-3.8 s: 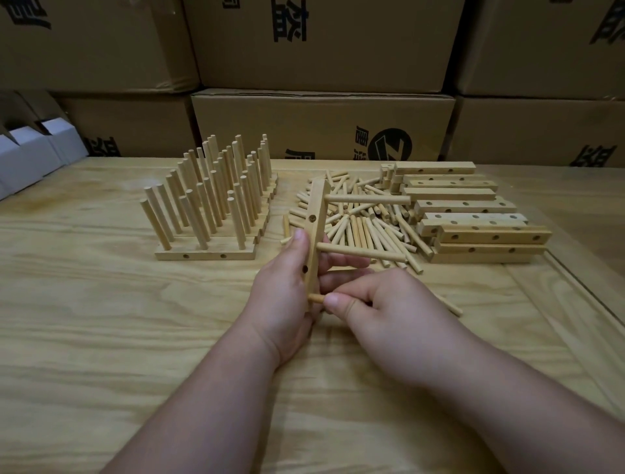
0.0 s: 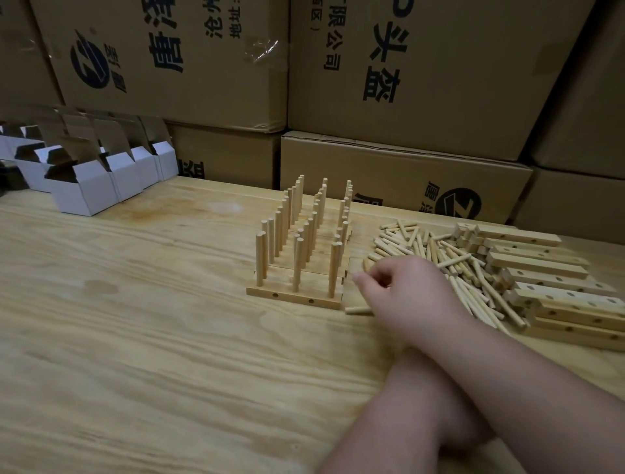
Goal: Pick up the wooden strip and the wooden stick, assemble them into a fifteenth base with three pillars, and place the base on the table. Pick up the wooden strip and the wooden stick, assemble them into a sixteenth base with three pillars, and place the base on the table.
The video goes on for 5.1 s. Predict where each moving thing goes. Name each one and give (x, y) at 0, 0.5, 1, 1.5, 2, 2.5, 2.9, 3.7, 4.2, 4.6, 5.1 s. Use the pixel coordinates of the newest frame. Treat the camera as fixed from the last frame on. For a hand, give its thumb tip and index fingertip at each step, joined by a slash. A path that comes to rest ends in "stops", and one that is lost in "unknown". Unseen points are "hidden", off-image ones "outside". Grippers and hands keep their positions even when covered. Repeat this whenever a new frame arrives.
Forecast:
wooden strip with holes: (581, 315) (581, 315) (581, 315) (581, 315) (581, 315) (584, 317) (561, 301) (398, 298) (404, 313) (426, 331) (428, 332)
round wooden stick: (533, 366) (533, 366) (533, 366) (533, 366) (533, 366) (533, 366) (533, 366) (512, 350) (509, 335) (523, 328) (526, 324)
right hand: (354, 273)/(364, 296) (506, 337)/(507, 350) (501, 333)/(503, 354) (500, 334)/(504, 357) (536, 319)/(529, 308) (560, 332)/(553, 300) (559, 320)/(550, 297) (518, 348)/(514, 338) (491, 331)/(489, 329) (504, 327)/(500, 317) (497, 326)/(502, 315)

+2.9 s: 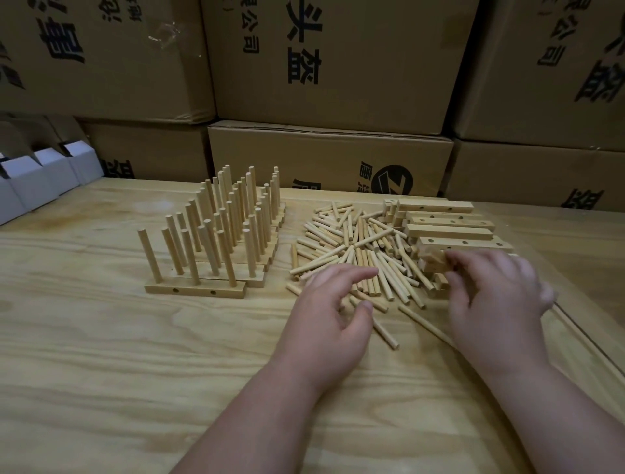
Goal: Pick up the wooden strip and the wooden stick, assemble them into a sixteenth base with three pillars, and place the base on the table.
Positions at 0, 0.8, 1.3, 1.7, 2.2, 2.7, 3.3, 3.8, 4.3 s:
wooden strip with holes: (464, 262) (310, 278) (320, 292) (339, 306) (342, 307) (344, 309) (342, 322) (343, 327) (333, 342)
round wooden stick: (428, 326) (411, 313) (393, 300) (401, 291) (409, 287) (412, 288) (410, 296) (410, 298) (389, 304)
left hand: (368, 300)/(380, 268) (305, 246)/(324, 254) (319, 258)/(347, 258) (355, 275)/(358, 250) (373, 285)/(364, 252) (371, 292)/(370, 260) (366, 287)/(370, 265) (368, 289)/(372, 269) (367, 281)/(370, 313)
right hand: (453, 280)/(444, 259) (419, 311)/(419, 301) (385, 298)/(384, 296) (393, 292)/(390, 284) (394, 292)/(394, 282) (397, 290)/(398, 281) (390, 297)/(390, 286) (394, 294)/(388, 286) (386, 299)/(382, 312)

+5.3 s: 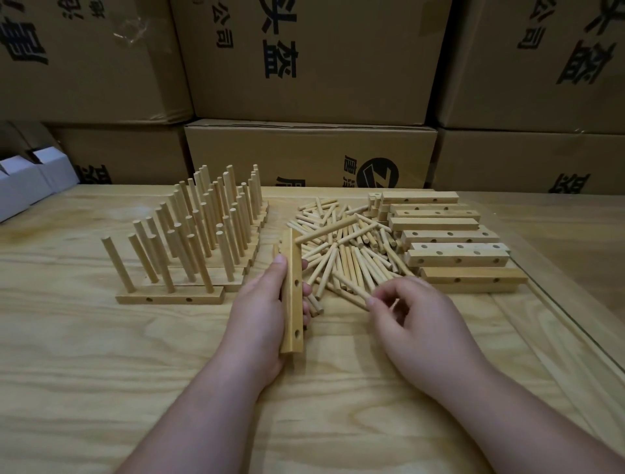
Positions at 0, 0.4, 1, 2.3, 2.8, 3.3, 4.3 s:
wooden strip with holes: (292, 291) (298, 293) (311, 298) (276, 285) stops
round wooden stick: (325, 230) (344, 239) (366, 251) (281, 217) (283, 217) (288, 218) (297, 218)
round wooden stick: (355, 289) (344, 298) (358, 300) (292, 258) (293, 259) (299, 259) (307, 259)
round wooden stick: hidden hidden hidden (340, 305) (350, 306) (328, 317) (325, 311)
left hand: (280, 252)/(315, 264) (293, 253)/(316, 267) (303, 256)/(329, 270) (259, 254)/(293, 258) (259, 253)/(295, 259) (259, 251)/(294, 255) (260, 250)/(292, 253)
right hand: (368, 299)/(367, 306) (354, 309)/(349, 303) (357, 295)/(356, 290) (362, 310)/(365, 299) (348, 316)/(354, 308) (346, 322)/(342, 314) (365, 303)/(348, 293)

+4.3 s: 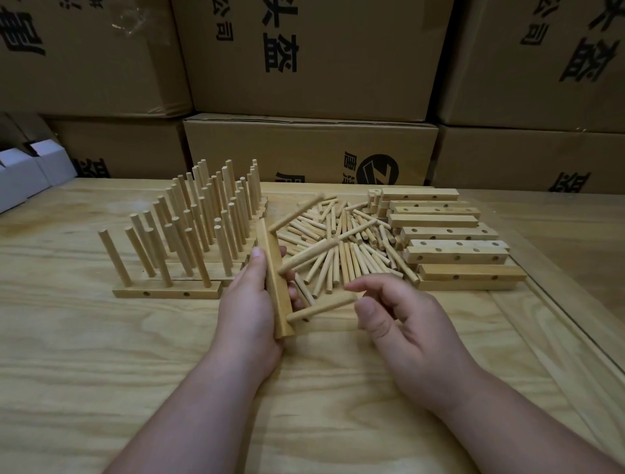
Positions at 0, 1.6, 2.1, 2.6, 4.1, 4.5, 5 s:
wooden strip with holes: (274, 279) (176, 302) stops
round wooden stick: (296, 213) (113, 267) (129, 270) (122, 270) stops
round wooden stick: (306, 255) (162, 261) (173, 268) (167, 270) stops
round wooden stick: (323, 307) (218, 252) (221, 267) (214, 270) stops
wooden strip with holes: (472, 276) (472, 276) (472, 276) (472, 276) (435, 285) (372, 285) (293, 271)
right hand: (363, 299)/(346, 289) (226, 292)/(231, 277) (222, 298)/(237, 289) (268, 244)/(274, 247) (434, 292)/(414, 270) (367, 292)/(358, 271) (391, 292)/(404, 272)

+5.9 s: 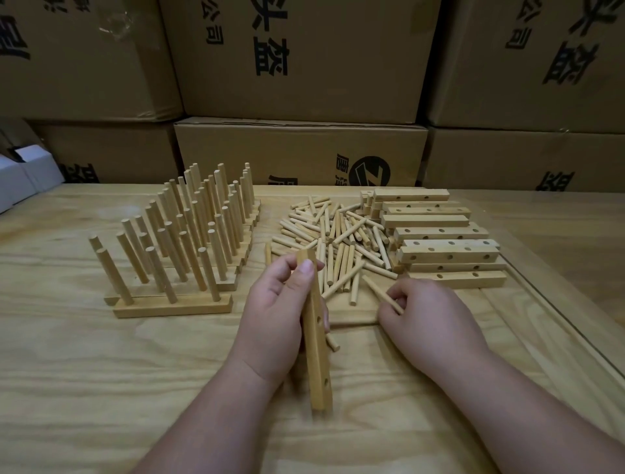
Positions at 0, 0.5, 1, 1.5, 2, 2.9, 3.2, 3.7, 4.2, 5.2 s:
wooden strip with holes: (314, 330) (333, 339) (313, 330) (315, 329) (312, 329) (321, 322) (323, 316) (289, 277) (303, 279) (306, 278)
round wooden stick: (383, 295) (382, 283) (354, 273) (354, 271) (360, 272) (370, 276) (372, 268) (315, 212) (346, 225) (351, 225)
round wooden stick: (353, 318) (353, 318) (353, 318) (353, 318) (353, 318) (353, 318) (353, 318) (340, 315) (347, 275) (352, 271)
left hand: (306, 262)/(325, 268) (333, 277)/(343, 278) (300, 257)/(325, 286) (304, 255)/(330, 276) (316, 258)/(342, 258) (330, 269)/(351, 290) (331, 263)/(342, 304) (274, 248)/(305, 262) (295, 249)/(320, 269) (299, 251)/(324, 259)
right hand: (382, 301)/(385, 299) (386, 284)/(383, 280) (366, 284)/(359, 267) (373, 279)/(363, 269) (376, 274)/(367, 263) (368, 275)/(364, 266) (369, 267)/(365, 268) (345, 318)/(346, 308) (361, 282)/(358, 276) (399, 259)/(377, 254)

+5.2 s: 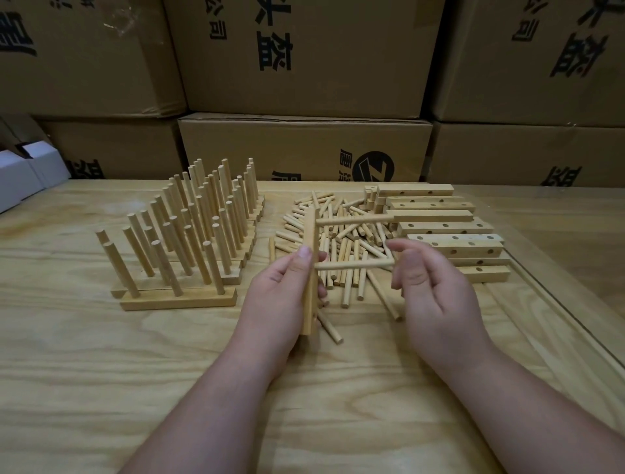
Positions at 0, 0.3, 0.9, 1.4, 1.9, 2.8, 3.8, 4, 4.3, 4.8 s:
wooden strip with holes: (310, 271) (281, 263) (280, 263) (281, 262) (286, 263) (291, 257) (291, 253) hidden hidden hidden
round wooden stick: (354, 219) (296, 194) (295, 197) (301, 203) (309, 205) (287, 189) (249, 181) hidden hidden hidden
round wooden stick: (355, 264) (305, 231) (306, 232) (315, 237) (324, 240) (317, 222) (310, 201) hidden hidden hidden
round wooden stick: (328, 325) (316, 311) (353, 260) (333, 288) (333, 290) (352, 254) (303, 215) hidden hidden hidden
left hand: (303, 244)/(327, 253) (264, 237)/(296, 250) (262, 239)/(291, 246) (267, 236)/(290, 239) (270, 238)/(298, 249) (294, 237)/(305, 244) (386, 328)/(374, 312) unknown
right hand: (403, 252)/(380, 248) (324, 329)/(345, 325) (391, 259)/(388, 254) (374, 279)/(369, 273) (368, 273)/(380, 261) (350, 281)/(382, 240) (357, 276)/(348, 256) unknown

